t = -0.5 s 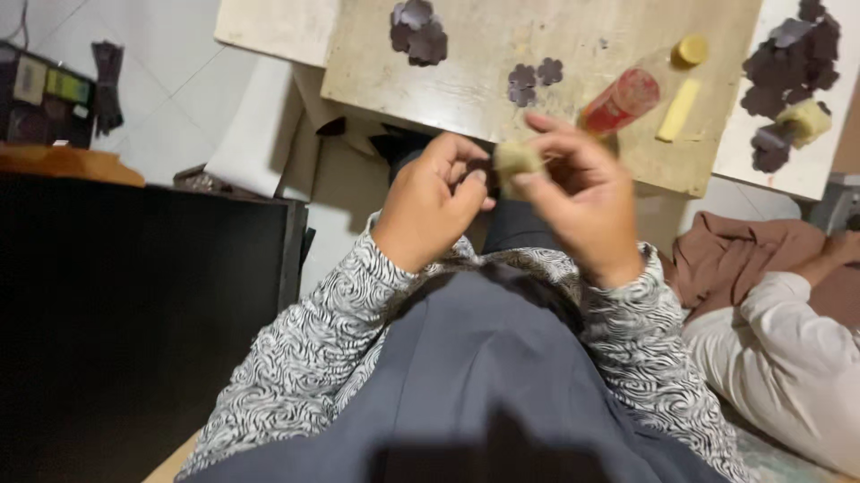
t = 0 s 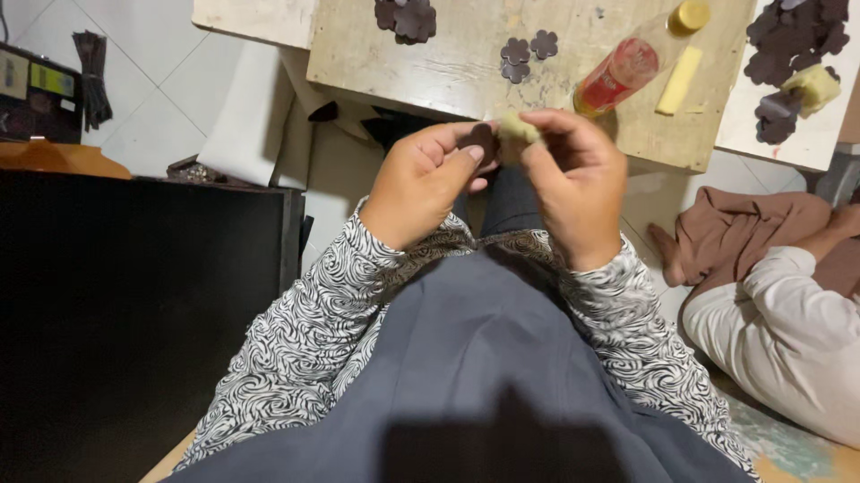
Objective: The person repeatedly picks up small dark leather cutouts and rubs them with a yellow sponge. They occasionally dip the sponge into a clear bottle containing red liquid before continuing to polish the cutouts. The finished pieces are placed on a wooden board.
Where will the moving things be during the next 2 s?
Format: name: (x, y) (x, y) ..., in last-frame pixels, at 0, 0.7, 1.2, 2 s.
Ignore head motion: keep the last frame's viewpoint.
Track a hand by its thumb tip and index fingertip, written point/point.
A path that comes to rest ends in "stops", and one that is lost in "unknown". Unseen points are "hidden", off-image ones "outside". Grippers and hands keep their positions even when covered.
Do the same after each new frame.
small yellow sponge: (516, 136) (483, 141) (559, 103) (681, 10)
dark leather flower cutout: (477, 141) (479, 124) (468, 134) (468, 176)
left hand: (475, 152)/(495, 136) (466, 136)/(504, 121) (445, 138)/(468, 116) (456, 174)/(473, 169)
right hand: (528, 145)/(531, 116) (501, 162)/(500, 137) (568, 105)/(575, 92) (687, 33)/outside

